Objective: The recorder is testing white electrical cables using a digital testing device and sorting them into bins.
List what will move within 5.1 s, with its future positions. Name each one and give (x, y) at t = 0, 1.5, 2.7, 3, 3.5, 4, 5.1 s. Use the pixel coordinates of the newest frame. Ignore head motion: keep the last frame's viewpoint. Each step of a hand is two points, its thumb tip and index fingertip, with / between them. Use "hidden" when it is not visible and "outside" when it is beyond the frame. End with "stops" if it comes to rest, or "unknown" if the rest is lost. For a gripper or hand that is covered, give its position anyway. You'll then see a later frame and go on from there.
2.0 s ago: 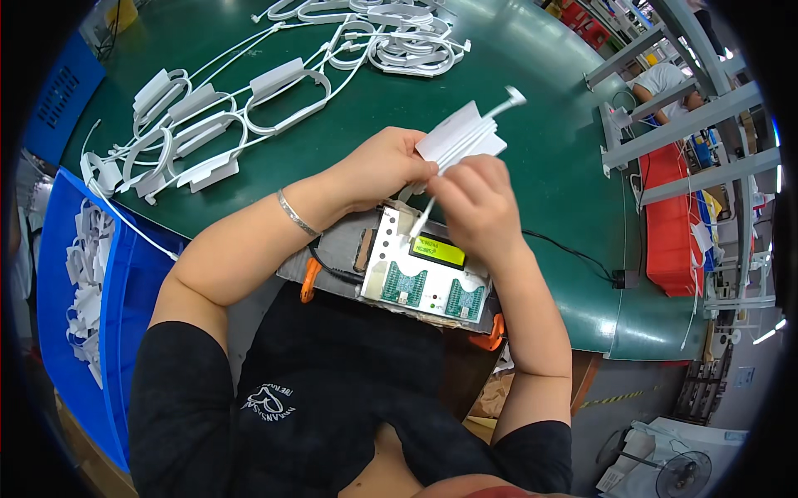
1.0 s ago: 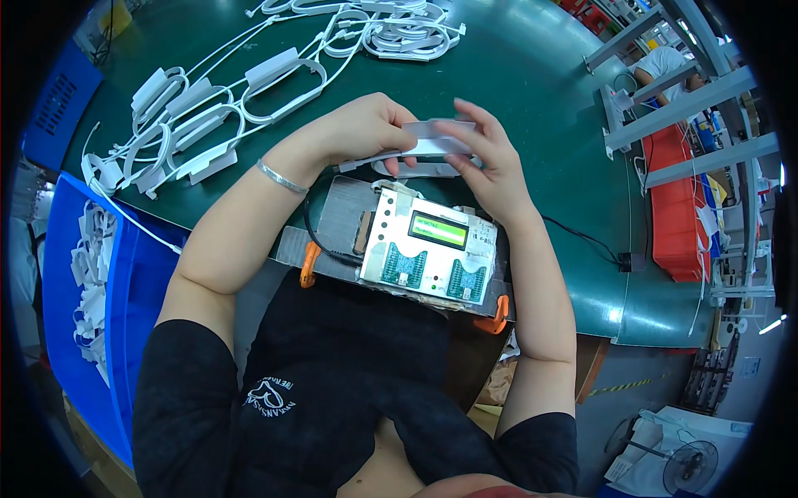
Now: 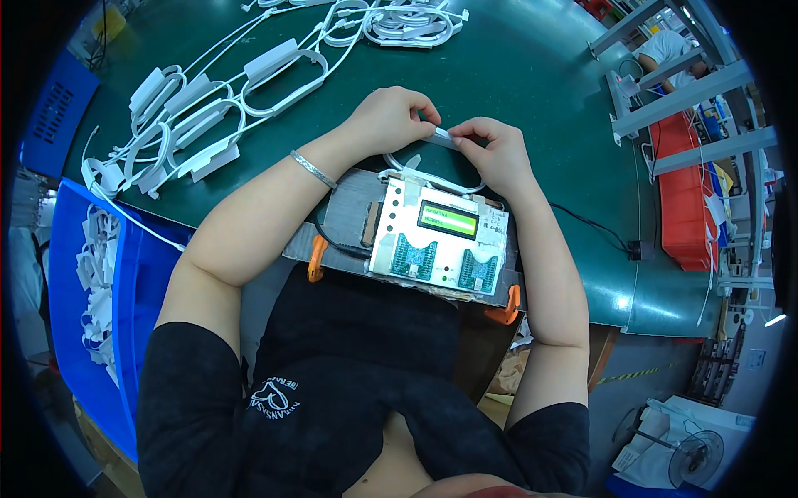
coiled white cable with paper sleeve: (283, 80) (283, 80) (436, 176) (391, 304) (408, 367) (384, 343) (374, 346)
left hand: (429, 131)/(430, 123) (398, 138)/(400, 126) (338, 251)/(349, 232) (243, 312)/(261, 303) (230, 369)/(323, 372) (344, 277)/(353, 273) (388, 281)/(381, 278)
right hand: (459, 140)/(455, 134) (494, 127)/(496, 98) (603, 179)/(507, 130) (631, 321)/(631, 304) (478, 299)/(459, 325) (481, 295)/(458, 317) (480, 292)/(457, 309)

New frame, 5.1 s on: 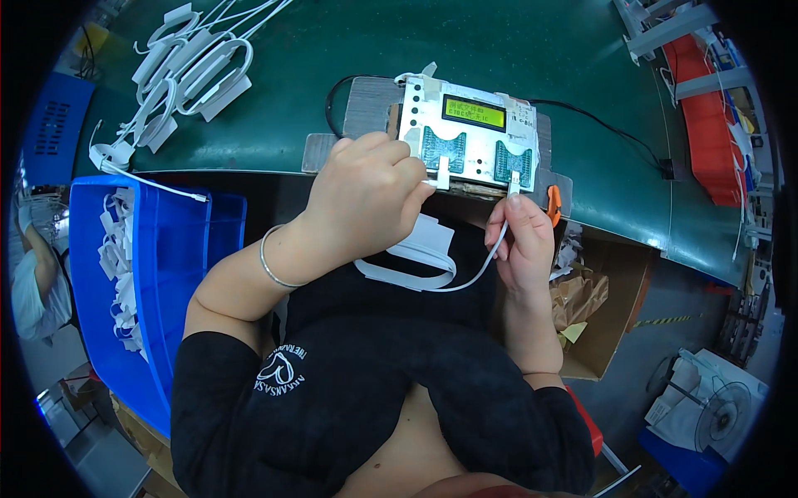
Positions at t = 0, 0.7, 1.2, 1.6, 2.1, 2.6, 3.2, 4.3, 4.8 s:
coiled white cable with paper sleeve: (409, 261) (503, 305) (454, 29) (430, 53) (463, 18) (471, 20) (488, 35) (450, 42) (449, 44)
left hand: (417, 186)/(409, 183) (56, 277)/(42, 204) outside outside outside outside (467, 73)/(475, 72) (419, 59)/(425, 58) (432, 53)/(434, 61)
right hand: (517, 197)/(494, 218) (727, 289)/(708, 285) (545, 61)/(577, 16) (495, 66)/(474, 30) (522, 40)/(512, 42) (539, 27)/(517, 34) (531, 54)/(526, 36) (474, 52)/(472, 41) (478, 53)/(457, 40)

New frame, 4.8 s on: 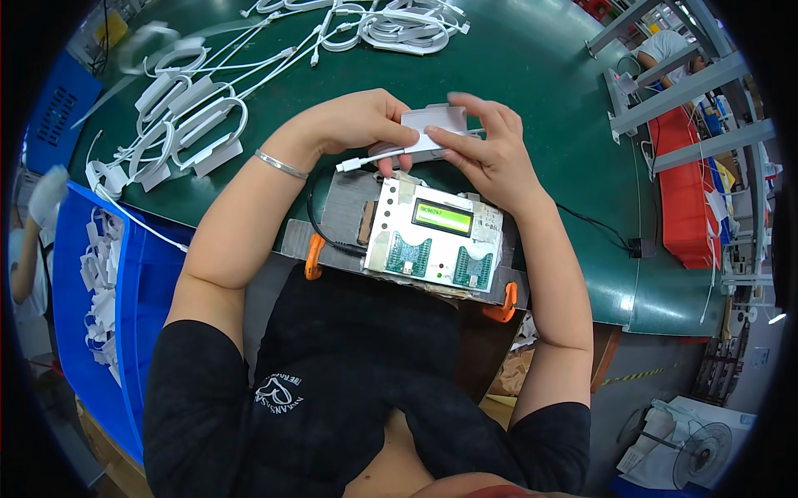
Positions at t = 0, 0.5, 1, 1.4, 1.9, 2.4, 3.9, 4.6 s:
coiled white cable with paper sleeve: (433, 134) (448, 137) (443, 147) (431, 162) (435, 164) hidden hidden hidden
coiled white cable with paper sleeve: (207, 134) (207, 134) (207, 134) (207, 134) (207, 134) (207, 134) (381, 312) (386, 318)
left hand: (415, 146)/(416, 152) (424, 122)/(435, 115) (436, 120)/(441, 112) (426, 137)/(426, 133) (420, 144)/(432, 137) (234, 75)/(237, 53) (329, 315)/(335, 287) (400, 286)/(388, 278)
right hand: (459, 145)/(440, 133) (472, 128)/(470, 118) (468, 126)/(469, 118) (452, 143)/(448, 138) (463, 156)/(449, 143) (499, 124)/(500, 102) (465, 295)/(451, 318) (474, 288)/(453, 307)

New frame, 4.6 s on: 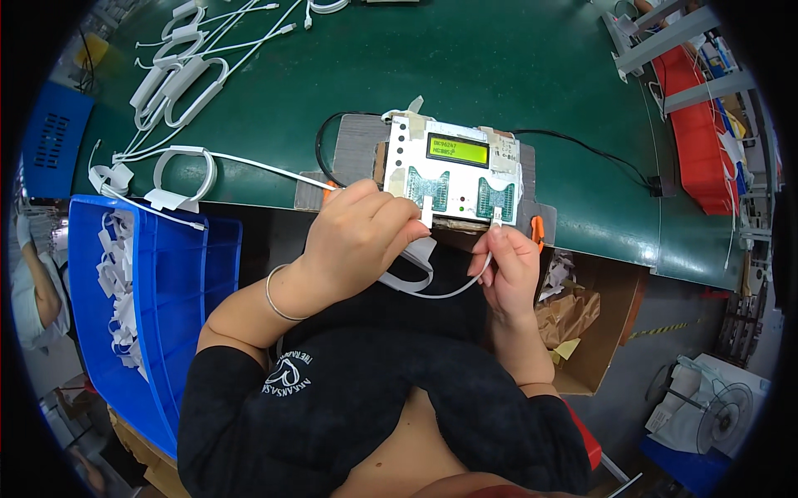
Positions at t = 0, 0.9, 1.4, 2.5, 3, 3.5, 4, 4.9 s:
coiled white cable with paper sleeve: (409, 264) (409, 238) (452, 20) (450, 70) (465, 63) (449, 28) (453, 41) (430, 69)
left hand: (421, 227)/(408, 220) (179, 77)/(199, 11) (401, 19)/(416, 14) (416, 60)/(447, 54) (445, 91)/(455, 91) (441, 53)/(450, 50) (441, 71)/(448, 65) (408, 86)/(423, 85)
right hand: (498, 226)/(478, 248) (719, 223)/(697, 208) (525, 32)/(491, 30) (503, 72)/(494, 69) (537, 37)/(540, 34) (447, 98)/(437, 87) (496, 66)/(491, 48) (459, 80)/(453, 68)

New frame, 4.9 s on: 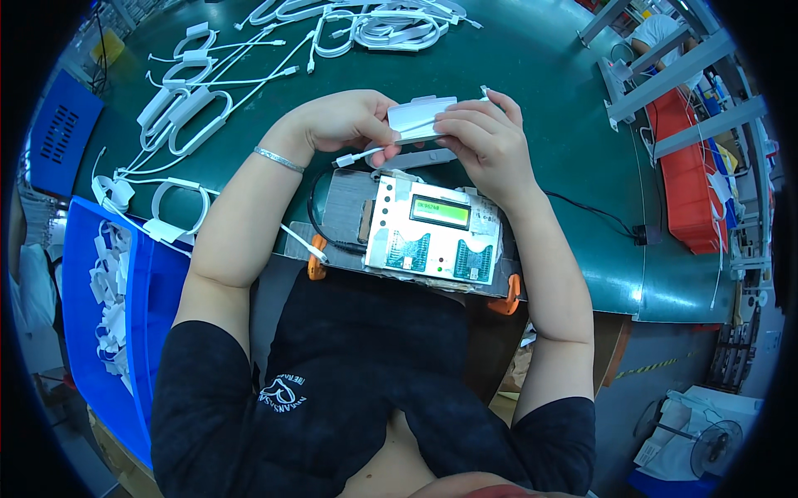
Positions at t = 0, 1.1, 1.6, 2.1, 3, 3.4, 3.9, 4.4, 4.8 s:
coiled white cable with paper sleeve: (421, 127) (451, 122) (448, 107) (431, 89) (430, 132) (432, 149) (424, 158) (433, 159) (423, 151)
left hand: (399, 143)/(414, 141) (425, 146)/(439, 137) (436, 140)/(444, 135) (430, 107)/(437, 101) (414, 135)/(420, 141) (427, 127)/(433, 121) (421, 129)/(420, 127) (427, 133)/(430, 130) (399, 127)/(404, 113)
right hand: (448, 139)/(443, 128) (494, 105)/(498, 102) (457, 142)/(451, 131) (430, 153)/(418, 146) (442, 141)/(422, 118) (450, 131)/(452, 119) (445, 137)/(442, 131) (457, 144)/(446, 138) (464, 137)/(444, 124)

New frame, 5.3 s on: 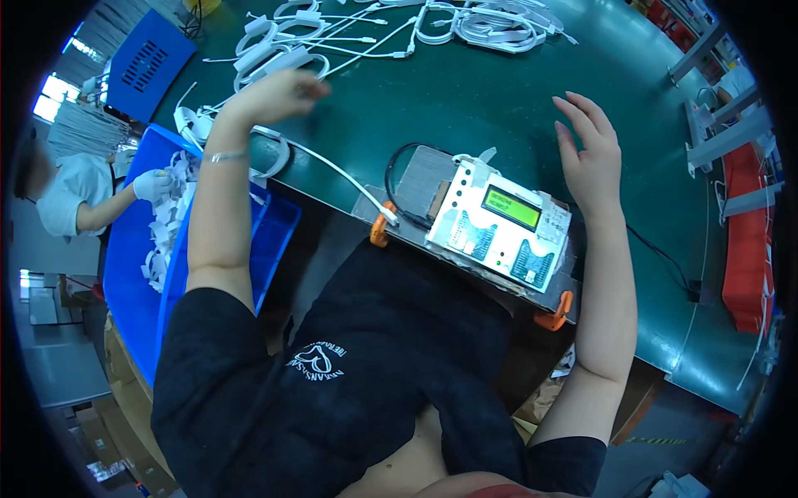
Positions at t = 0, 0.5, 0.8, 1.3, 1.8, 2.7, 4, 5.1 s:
coiled white cable with paper sleeve: (267, 154) (243, 121) (381, 298) (339, 286) (419, 321) (404, 314) (394, 313) (530, 96)
left hand: (309, 106)/(324, 89) (258, 79)/(261, 74) (394, 331)/(394, 336) (361, 299)/(368, 301) (301, 264)/(314, 265) (448, 281)/(438, 271) (389, 241)/(389, 223) (475, 57)/(481, 57)
right hand: (564, 124)/(560, 99) (470, 300)/(446, 253) (618, 340)/(603, 276) (435, 352)/(426, 301) (624, 378)/(620, 362) (533, 298)/(510, 319) (557, 336)/(528, 341) (594, 118)/(571, 104)

